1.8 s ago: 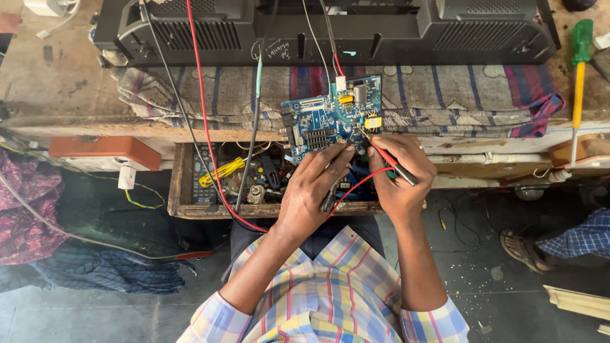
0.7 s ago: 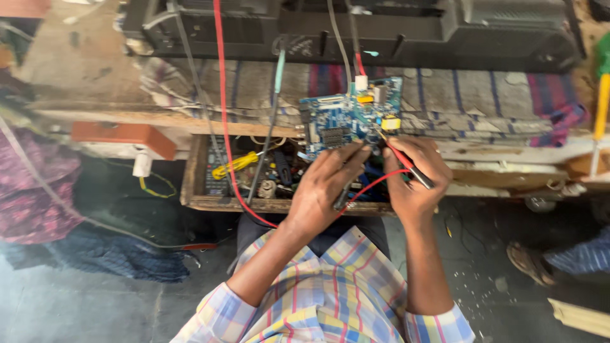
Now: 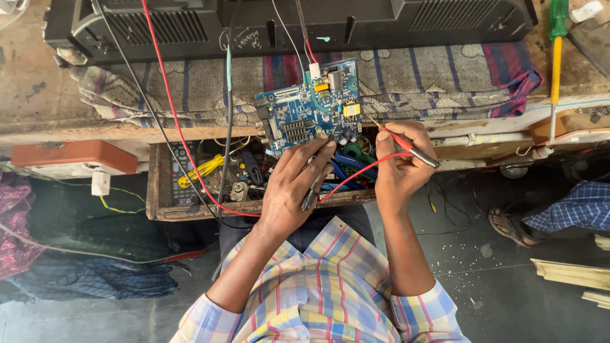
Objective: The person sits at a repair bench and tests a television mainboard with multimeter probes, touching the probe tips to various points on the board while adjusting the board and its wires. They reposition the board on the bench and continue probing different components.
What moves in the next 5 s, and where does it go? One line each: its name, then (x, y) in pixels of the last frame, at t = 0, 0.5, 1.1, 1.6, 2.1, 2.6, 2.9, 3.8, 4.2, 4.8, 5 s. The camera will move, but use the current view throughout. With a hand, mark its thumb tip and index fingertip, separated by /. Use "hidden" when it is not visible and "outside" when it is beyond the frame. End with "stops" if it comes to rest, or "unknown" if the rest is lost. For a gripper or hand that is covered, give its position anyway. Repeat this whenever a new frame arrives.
red multimeter probe: (408, 147) (397, 150) (383, 156) (382, 155) (383, 155) (384, 151) stops
grey and black multimeter probe: (312, 191) (309, 188) (317, 177) (319, 166) (319, 161) (327, 144) (327, 137) (326, 169) (330, 175) stops
left hand: (330, 168)/(333, 143) (329, 169)/(333, 144) (336, 163)/(344, 137) (338, 156)/(344, 136) (339, 152)/(345, 133) (344, 140)/(344, 126) (343, 135)/(342, 123) (338, 161)/(345, 139) (339, 166)/(349, 138) (341, 166)/(349, 139) (336, 176)/(348, 138)
right hand: (382, 132)/(389, 128) (372, 140)/(375, 135) (364, 141)/(370, 135) (365, 143)/(369, 137) (363, 143)/(369, 136) (362, 139)/(367, 132) (363, 137)/(368, 130) (367, 139)/(371, 133) (365, 138)/(368, 131) stops

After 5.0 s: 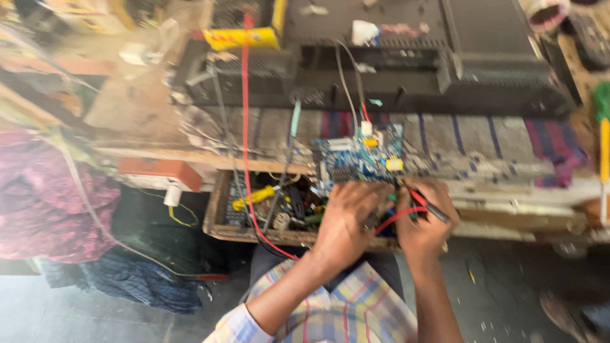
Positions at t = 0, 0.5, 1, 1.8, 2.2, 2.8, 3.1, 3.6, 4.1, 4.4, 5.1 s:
red multimeter probe: (427, 205) (428, 200) (428, 198) (429, 200) (435, 204) (436, 205) (435, 205) (436, 204) stops
grey and black multimeter probe: (374, 217) (377, 210) (379, 208) (379, 209) (347, 239) (335, 230) (333, 231) (333, 230) (334, 229) (335, 230) (338, 240)
left hand: (375, 221)/(391, 188) (372, 215)/(390, 184) (374, 215)/(390, 183) (373, 216)/(390, 183) (372, 223)/(373, 201) (352, 215)/(357, 194) (353, 214)/(355, 194) (353, 213)/(355, 193) (355, 214)/(355, 193) (355, 214)/(355, 194) (360, 226)/(359, 206)

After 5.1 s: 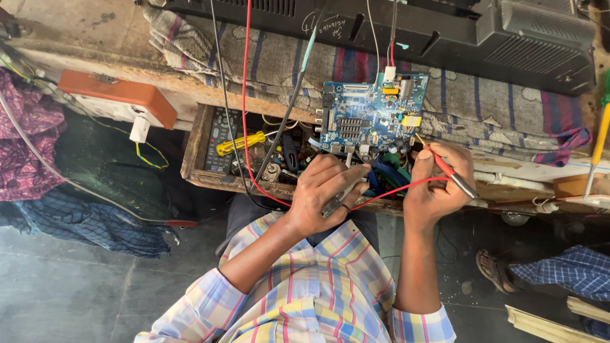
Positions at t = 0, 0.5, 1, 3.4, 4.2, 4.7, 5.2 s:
blue television mainboard: (373, 113) (373, 113) (372, 112) (431, 14) (423, 19) (417, 33) (353, 87)
red multimeter probe: (448, 170) (451, 172) (454, 169) (454, 182) (455, 176) (467, 161) (439, 162)
grey and black multimeter probe: (338, 198) (338, 203) (312, 151) hidden outside outside (266, 28)
left hand: (363, 186)/(367, 165) (360, 190)/(364, 174) (331, 161)/(331, 129) outside outside outside (326, 50)/(307, 10)
right hand: (426, 149)/(432, 146) (433, 151)/(441, 142) (439, 147)/(438, 138) (441, 157)/(443, 140) (441, 154)/(442, 138) (454, 142)/(449, 127) (416, 146)/(413, 133)

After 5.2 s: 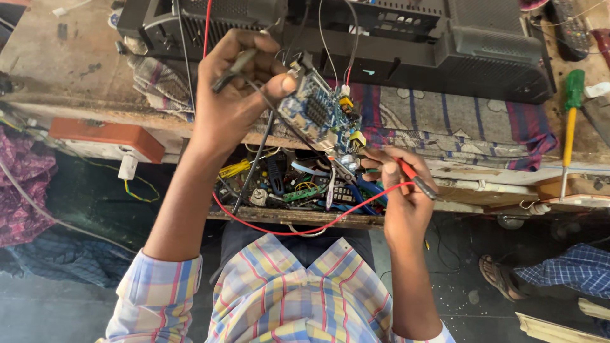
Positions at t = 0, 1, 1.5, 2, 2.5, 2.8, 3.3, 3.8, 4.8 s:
blue television mainboard: (322, 114) (312, 130) stops
red multimeter probe: (414, 176) (389, 193) (393, 141) (403, 144) (399, 145) (399, 146) (396, 146) (401, 148) (384, 149)
grey and black multimeter probe: (235, 69) (219, 133) (295, 196) (311, 193) (306, 193) (304, 194) (322, 191) (316, 176) (319, 174)
left hand: (292, 84)/(273, 50) (267, 150)/(240, 116) (326, 218)/(315, 178) (332, 204)/(327, 178) (327, 204)/(324, 179) (323, 202)/(323, 178) (335, 197)/(341, 160) (332, 169)/(334, 143) (328, 171)/(335, 141)
right hand: (390, 163)/(387, 150) (367, 173)/(375, 157) (351, 147)/(378, 108) (359, 146)/(384, 111) (358, 142)/(378, 113) (360, 140)/(377, 112) (360, 140)/(375, 114) (379, 135)/(378, 115) (355, 141)/(359, 131)

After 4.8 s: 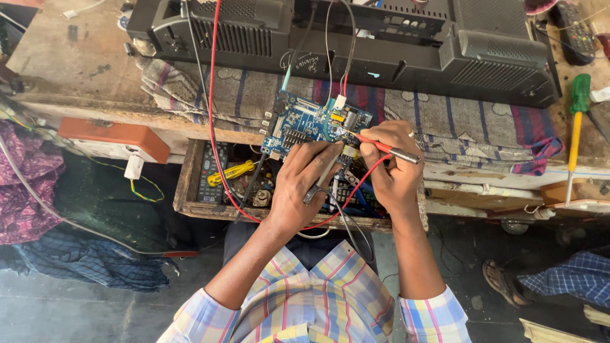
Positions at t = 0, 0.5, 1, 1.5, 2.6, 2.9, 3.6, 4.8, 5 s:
red multimeter probe: (389, 150) (384, 146) (385, 147) (392, 150) (389, 149) (396, 161) (436, 224) (430, 232) (383, 235)
grey and black multimeter probe: (323, 174) (324, 172) (323, 173) (315, 173) (317, 172) (314, 180) (446, 226) (435, 229) (391, 263)
black power cord with plug: hidden hidden hidden hidden hidden hidden hidden (188, 304) (178, 296)
left hand: (332, 171)/(340, 141) (336, 167)/(340, 139) (335, 168)/(339, 141) (332, 164)/(333, 139) (333, 164)/(333, 139) (332, 168)/(331, 144) (242, 242)/(224, 234) (207, 288)/(214, 305) (199, 294)/(193, 317)
right hand: (360, 142)/(364, 132) (361, 140)/(363, 130) (363, 142)/(364, 131) (367, 144)/(369, 135) (367, 142)/(367, 134) (378, 149)/(381, 140) (413, 216)/(424, 208) (407, 215)/(415, 199) (370, 245)/(362, 231)

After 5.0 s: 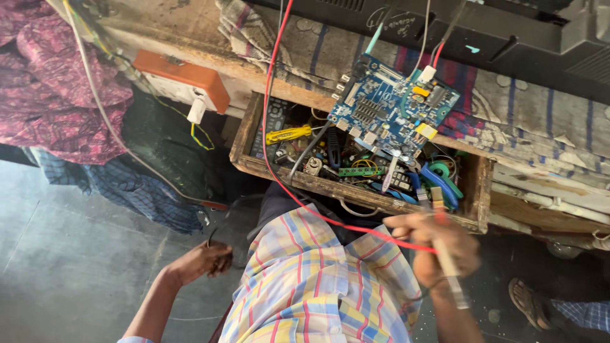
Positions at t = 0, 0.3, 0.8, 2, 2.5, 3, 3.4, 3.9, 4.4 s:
red multimeter probe: (442, 229) (332, 262) (324, 239) (328, 265) (330, 265) (329, 266) stops
grey and black multimeter probe: (445, 259) (321, 252) (315, 238) (318, 259) (318, 258) (316, 258) (315, 260) stops
black power cord with plug: (212, 244) (249, 244) (255, 235) (165, 106) (170, 118) (166, 115) (161, 111) (172, 113) (170, 109)
left hand: (230, 246)/(222, 266) (254, 229)/(249, 245) (269, 251)/(266, 267) (174, 119)/(180, 127) (173, 116)/(187, 130) (162, 114)/(179, 121) (164, 115)/(179, 121) (166, 116)/(182, 124) (170, 108)/(175, 115)
right hand: (424, 236)/(418, 219) (312, 262)/(300, 237) (295, 239)/(297, 231) (294, 259)/(296, 249) (292, 258)/(297, 247) (290, 261)/(296, 251) (291, 261)/(294, 250) (289, 265)/(294, 255) (290, 265)/(291, 254)

